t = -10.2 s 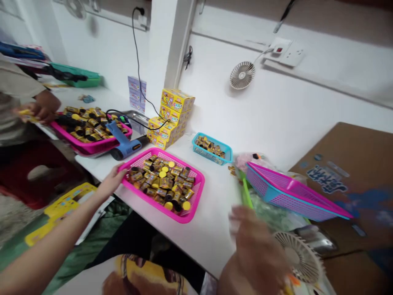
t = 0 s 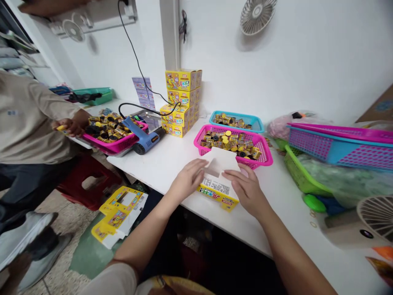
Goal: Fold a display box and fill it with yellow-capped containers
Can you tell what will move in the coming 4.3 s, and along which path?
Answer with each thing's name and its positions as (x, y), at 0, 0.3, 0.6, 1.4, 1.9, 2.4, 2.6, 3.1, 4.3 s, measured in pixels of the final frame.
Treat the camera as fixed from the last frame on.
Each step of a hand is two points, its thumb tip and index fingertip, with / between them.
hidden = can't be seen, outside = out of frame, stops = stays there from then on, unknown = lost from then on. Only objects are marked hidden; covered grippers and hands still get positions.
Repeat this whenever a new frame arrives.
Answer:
yellow cardboard display box: (219, 180) (220, 176) (220, 181) (219, 187) (218, 189) (212, 188) (211, 199) (205, 184) (229, 161)
left hand: (203, 173)/(207, 165) (213, 186)/(206, 180) (212, 197)/(210, 175) (210, 196)/(204, 182) (209, 195)/(203, 181) (207, 195)/(196, 165) (206, 199)/(200, 167) (195, 213)/(190, 173) (207, 183)/(202, 148)
right hand: (232, 182)/(222, 176) (226, 187)/(221, 185) (257, 156)/(240, 154) (216, 173)/(210, 172) (213, 183)/(204, 176) (210, 178)/(202, 165) (208, 188)/(200, 174) (212, 178)/(203, 161) (222, 194)/(213, 192)

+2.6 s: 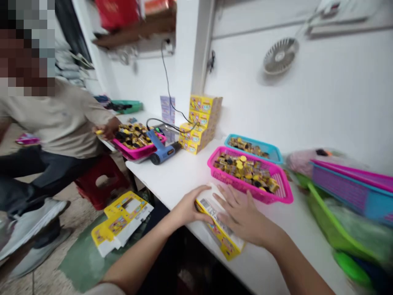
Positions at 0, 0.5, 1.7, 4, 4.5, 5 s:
yellow cardboard display box: (220, 221) (218, 204) (244, 185) (247, 208) stops
left hand: (215, 220)/(212, 185) (204, 232)/(204, 189) (219, 203)/(218, 166) unknown
right hand: (218, 209)/(211, 192) (225, 200)/(217, 179) (232, 218)/(223, 214) (281, 217)/(299, 212) (275, 214)/(290, 209) (274, 213)/(286, 207)

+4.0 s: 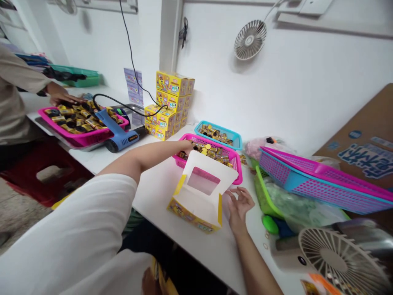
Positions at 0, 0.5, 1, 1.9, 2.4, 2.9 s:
handful of yellow-capped containers: hidden hidden (198, 142) (203, 207) (201, 206) hidden
right hand: (230, 201)/(242, 195) (226, 199)/(237, 193) (225, 198)/(235, 191) (225, 200)/(235, 194) (251, 204)/(252, 204) (180, 202)/(176, 197)

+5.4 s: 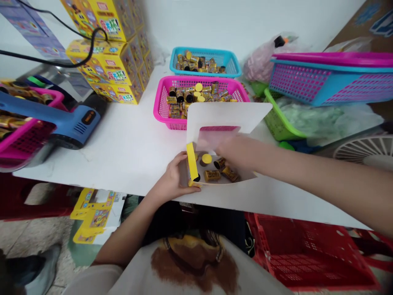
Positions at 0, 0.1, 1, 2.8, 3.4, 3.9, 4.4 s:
handful of yellow-capped containers: (216, 168) (216, 167) (207, 169) (210, 159) hidden hidden hidden
right hand: (228, 154)/(225, 158) (231, 155)/(227, 162) (208, 174)/(204, 175) (229, 174)/(225, 170) unknown

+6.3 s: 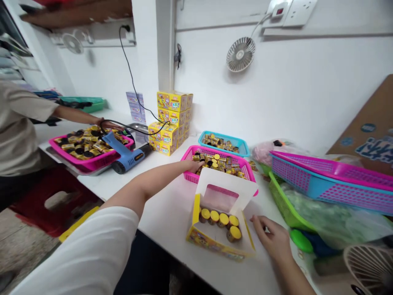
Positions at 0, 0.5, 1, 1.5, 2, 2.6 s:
handful of yellow-capped containers: hidden hidden (178, 165) (207, 204) (241, 208) (219, 223)
yellow-capped container with black base: hidden hidden hidden hidden (205, 181) (214, 204)
right hand: (252, 217)/(252, 225) (250, 217)/(253, 227) (235, 231)/(234, 220) (200, 214)/(202, 194) (236, 218)/(235, 196) (221, 231)/(213, 223)

